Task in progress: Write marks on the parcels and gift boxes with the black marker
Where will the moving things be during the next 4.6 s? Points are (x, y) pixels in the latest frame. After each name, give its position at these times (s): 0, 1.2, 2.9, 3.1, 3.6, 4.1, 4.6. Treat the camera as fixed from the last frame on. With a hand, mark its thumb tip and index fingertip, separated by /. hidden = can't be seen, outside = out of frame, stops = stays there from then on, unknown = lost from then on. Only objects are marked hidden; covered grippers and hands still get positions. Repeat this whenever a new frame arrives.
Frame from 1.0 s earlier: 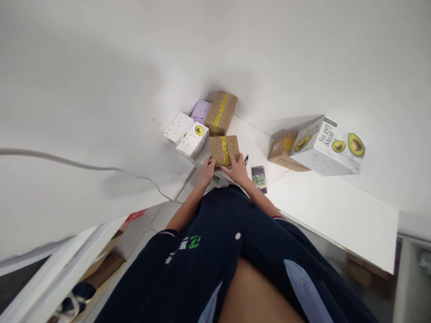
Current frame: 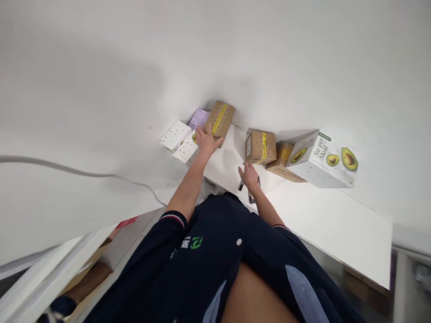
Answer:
larger brown parcel with yellow tape: (219, 122) (223, 169) (221, 159) (222, 158) (224, 158) (224, 165) (226, 166)
black marker: (242, 182) (248, 170) (238, 181) (237, 181) (240, 178) (244, 183) (243, 178)
left hand: (221, 140)/(210, 126) (212, 178)/(207, 168) (202, 166)/(205, 162) (203, 171)/(208, 163) (211, 176)/(209, 163) (208, 167)/(212, 162) (207, 164)/(212, 163)
right hand: (243, 162)/(247, 159) (245, 165)/(245, 164) (236, 168)/(237, 168) (234, 171)/(236, 169) (237, 168)/(238, 164) (244, 167)/(243, 163) (245, 160)/(243, 157)

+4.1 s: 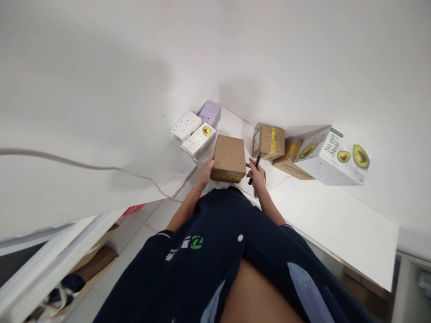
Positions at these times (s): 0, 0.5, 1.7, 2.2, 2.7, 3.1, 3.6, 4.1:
black marker: (255, 169) (256, 161) (255, 146) (248, 142) (245, 144) (245, 144) (252, 142) hidden
left hand: (213, 160)/(217, 156) (212, 157)/(217, 157) (218, 154)/(220, 152) stops
right hand: (249, 162)/(248, 159) (250, 155)/(249, 152) (248, 138)/(241, 141) (234, 140)/(236, 142) (232, 141)/(233, 142) (234, 141)/(234, 142) (240, 138)/(241, 141) unknown

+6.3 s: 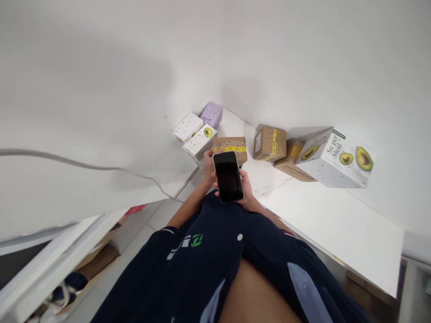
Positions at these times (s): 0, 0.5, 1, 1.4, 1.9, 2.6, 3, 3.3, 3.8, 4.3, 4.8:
larger brown parcel with yellow tape: (230, 147) (230, 146) (230, 145) (229, 145) (231, 152) (231, 152) (232, 156) (260, 134) (289, 133) stops
smartphone: (228, 177) (230, 175) (231, 173) (235, 172) (257, 174) (257, 181) stops
small white avocado gift box: (200, 142) (200, 142) (200, 142) (200, 142) (200, 142) (200, 142) (200, 142) (200, 142) (202, 141) (209, 146) (229, 160)
right hand: (236, 167)/(220, 170) (238, 167)/(221, 168) (241, 165)/(221, 166) (246, 165)/(227, 166) (254, 174)/(261, 170) (236, 166)/(248, 145) (233, 172)/(230, 146) (259, 158)/(286, 139) (279, 154)/(300, 154) (282, 158)/(283, 165) (242, 170)/(246, 169)

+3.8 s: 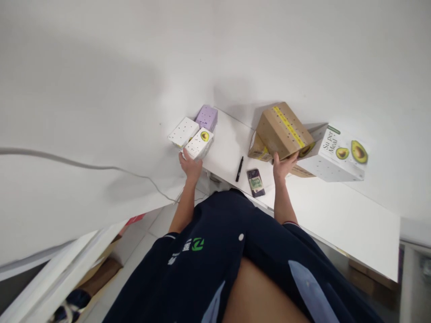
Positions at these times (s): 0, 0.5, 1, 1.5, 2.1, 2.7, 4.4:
black marker: (240, 169) (240, 169) (239, 169) (247, 165) (274, 151) (243, 163) (248, 161)
small white avocado gift box: (199, 144) (206, 149) (227, 161) (226, 162) (230, 168) (229, 161) (226, 162)
left hand: (201, 160)/(184, 149) (210, 166)/(197, 157) (231, 179)/(221, 163) (231, 179)/(221, 164) (235, 186)/(226, 167) (234, 186)/(236, 175) (220, 179)/(213, 164)
right hand: (276, 152)/(297, 150) (280, 156)/(281, 163) (241, 170)/(244, 169) unknown

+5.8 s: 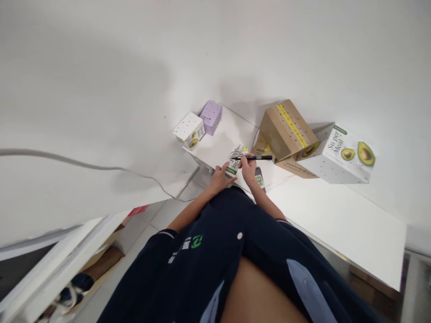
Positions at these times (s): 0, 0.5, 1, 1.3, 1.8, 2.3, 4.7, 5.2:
smartphone: (259, 179) (259, 179) (259, 179) (259, 179) (259, 179) (259, 179) (235, 174) (235, 174)
black marker: (253, 158) (246, 164) (246, 164) (248, 162) (248, 164) (242, 168) hidden hidden
right hand: (242, 153)/(244, 157) (234, 158)/(235, 158) (234, 158)/(235, 159) (236, 156)/(237, 159) (243, 167)/(244, 169) (242, 171)/(244, 170) (242, 168)/(227, 170) (243, 168)/(227, 169)

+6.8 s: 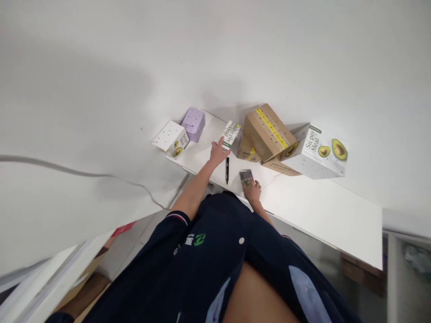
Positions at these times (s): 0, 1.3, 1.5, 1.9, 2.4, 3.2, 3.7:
purple gift box: (193, 124) (194, 118) (200, 121) (215, 155) (215, 163) (210, 168) (208, 169)
left hand: (229, 151)/(223, 138) (202, 134)/(193, 120) (206, 136)/(201, 122) (218, 170)/(212, 154) (215, 180)/(199, 163) (215, 177)/(203, 157) (210, 181)/(196, 166)
right hand: (245, 184)/(250, 179) (229, 183)/(228, 182) (231, 183)/(228, 182) (233, 185)/(230, 182) (233, 185)/(231, 181) (230, 179)/(232, 168) (230, 179)/(230, 173)

